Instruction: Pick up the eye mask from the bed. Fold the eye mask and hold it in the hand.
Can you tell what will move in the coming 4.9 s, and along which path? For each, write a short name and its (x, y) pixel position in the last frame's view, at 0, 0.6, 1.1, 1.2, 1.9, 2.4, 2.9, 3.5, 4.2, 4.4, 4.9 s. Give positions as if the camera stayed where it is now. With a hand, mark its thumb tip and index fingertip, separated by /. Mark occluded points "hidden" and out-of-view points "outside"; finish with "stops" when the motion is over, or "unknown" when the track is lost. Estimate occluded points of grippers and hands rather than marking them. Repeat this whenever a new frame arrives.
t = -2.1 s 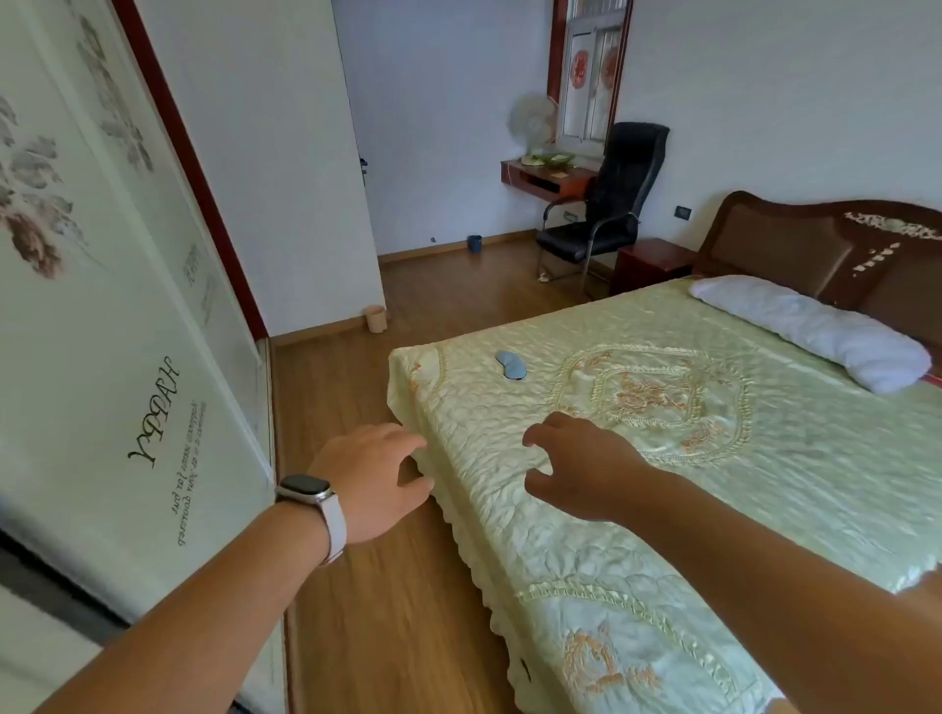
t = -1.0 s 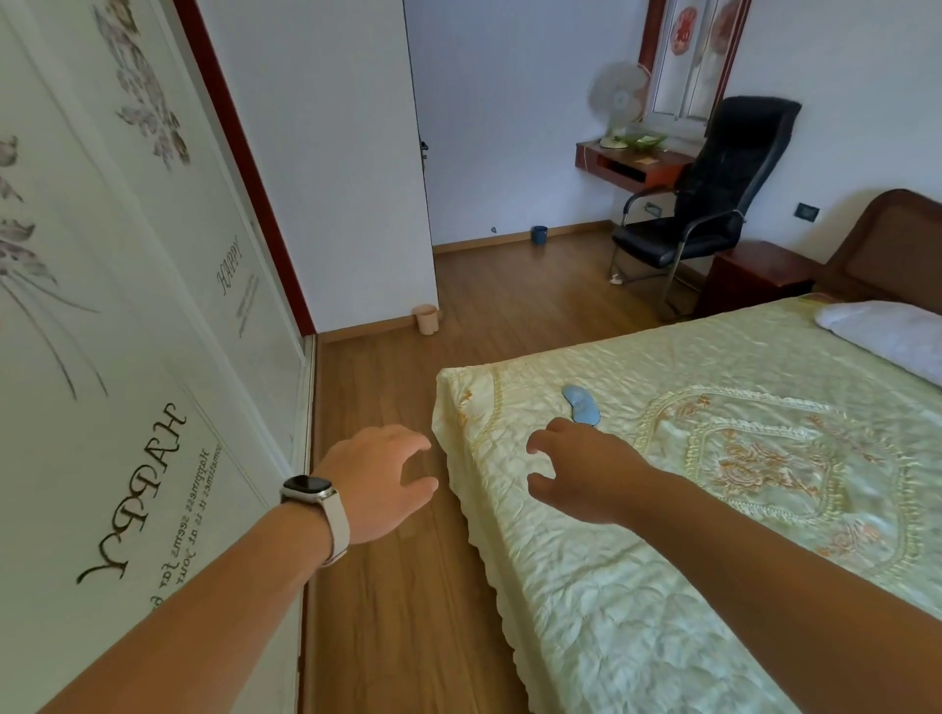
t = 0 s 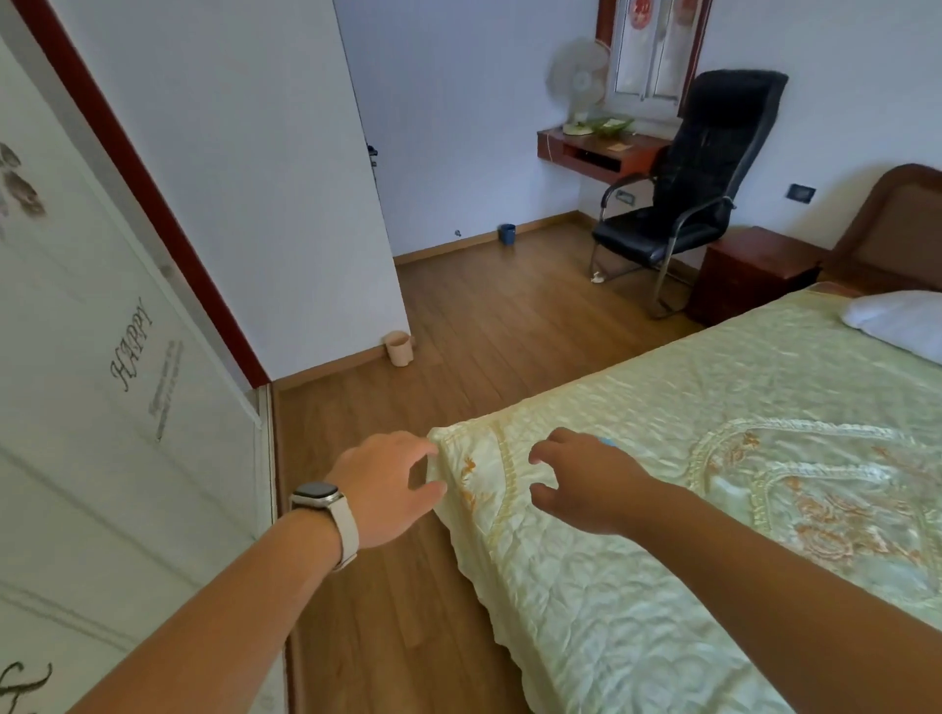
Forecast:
blue and black eye mask: (608, 440) (608, 440) (608, 440) (608, 440) (608, 440) (608, 440) (615, 468) (619, 451) (653, 373) (656, 345) (645, 320)
left hand: (447, 476)/(440, 445) (568, 355)/(560, 343) (582, 333)/(591, 323) (579, 331)/(589, 323) (598, 377)/(603, 379) (593, 440)/(605, 438) (597, 454)/(622, 454) (598, 432)/(602, 441) (631, 359)/(643, 358) (635, 338)/(648, 335) (637, 309)/(652, 315)
right hand: (524, 478)/(523, 447) (612, 375)/(613, 359) (611, 353)/(622, 345) (605, 349)/(618, 341) (618, 393)/(630, 394) (614, 458)/(627, 455) (613, 493)/(624, 468) (639, 460)/(634, 458) (694, 364)/(690, 361) (686, 327)/(683, 328) (630, 308)/(638, 309)

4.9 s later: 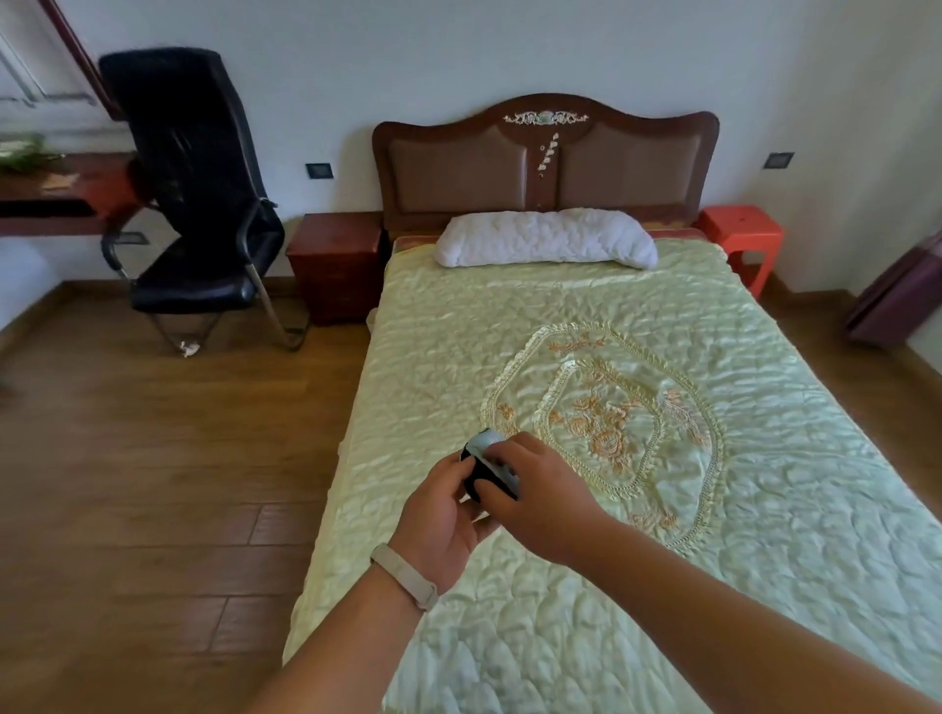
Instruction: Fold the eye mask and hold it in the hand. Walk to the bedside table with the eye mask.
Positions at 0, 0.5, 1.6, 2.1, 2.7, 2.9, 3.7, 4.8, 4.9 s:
blue and black eye mask: (490, 465) (489, 456) (122, 704) outside hidden outside outside outside outside
left hand: (475, 464)/(496, 454) (475, 462)/(488, 441) (120, 711)/(129, 656) outside unknown
right hand: (478, 479)/(477, 462) (516, 477)/(490, 453) outside/(120, 702) outside unknown

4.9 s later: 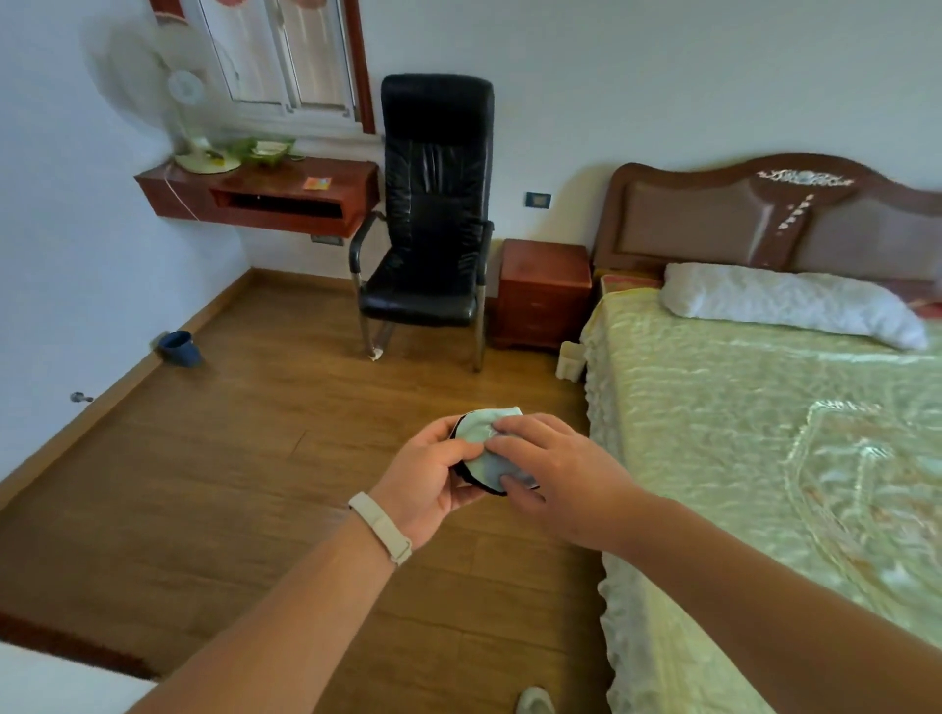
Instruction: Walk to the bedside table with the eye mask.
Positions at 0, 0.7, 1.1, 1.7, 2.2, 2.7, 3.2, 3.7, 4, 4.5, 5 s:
blue and black eye mask: (489, 448) (583, 314) (560, 282) (505, 228) (532, 208) (575, 179) (567, 170) (551, 149) (554, 149) (573, 143) (577, 151)
left hand: (477, 445)/(489, 424) (575, 306)/(581, 298) (552, 277)/(558, 271) (499, 224)/(507, 220) (528, 203)/(535, 203) (571, 174)/(577, 173) (563, 167)/(569, 167) (548, 146)/(553, 146) (551, 146)/(555, 147) (570, 141)/(574, 141) (574, 151)/(578, 148)
right hand: (501, 482)/(483, 441) (591, 336)/(581, 307) (567, 300)/(557, 277) (509, 239)/(503, 221) (536, 217)/(530, 202) (579, 185)/(574, 172) (569, 176)/(566, 165) (553, 153)/(551, 144) (556, 153)/(554, 146) (576, 146)/(573, 141) (581, 153)/(576, 147)

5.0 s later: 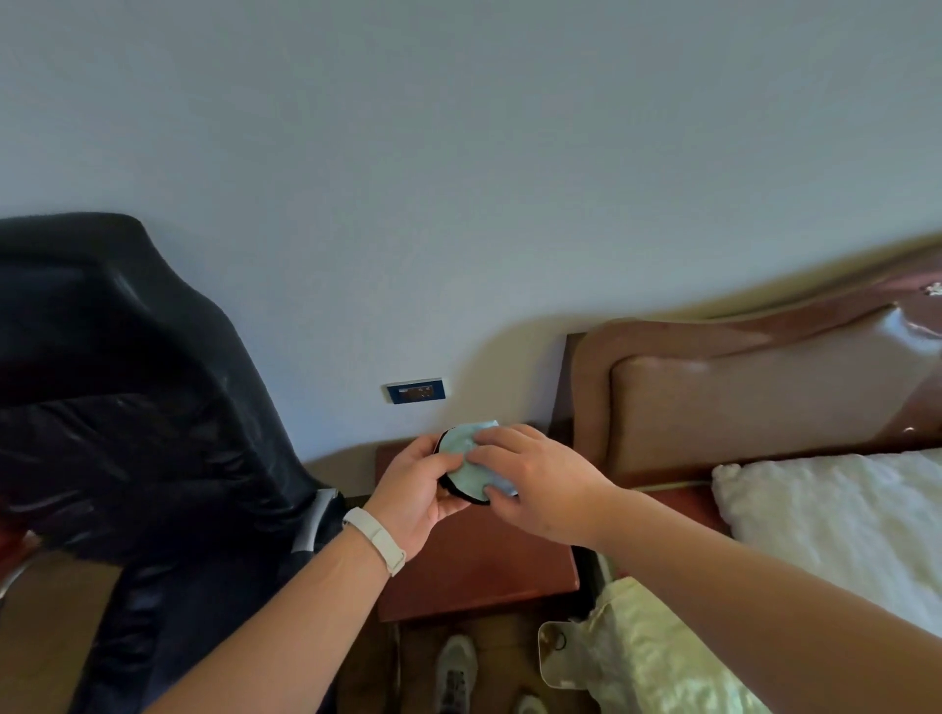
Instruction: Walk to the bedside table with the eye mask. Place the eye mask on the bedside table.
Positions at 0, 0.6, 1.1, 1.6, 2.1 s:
blue and black eye mask: (473, 462) (462, 421) (476, 442) (482, 451) (478, 454)
left hand: (462, 457)/(471, 436) (456, 422)/(463, 410) (467, 442)/(474, 432) (478, 451)/(482, 442) (470, 461)/(471, 445)
right hand: (489, 490)/(466, 453) (473, 435)/(464, 417) (482, 455)/(478, 442) (489, 465)/(484, 455) (490, 465)/(480, 455)

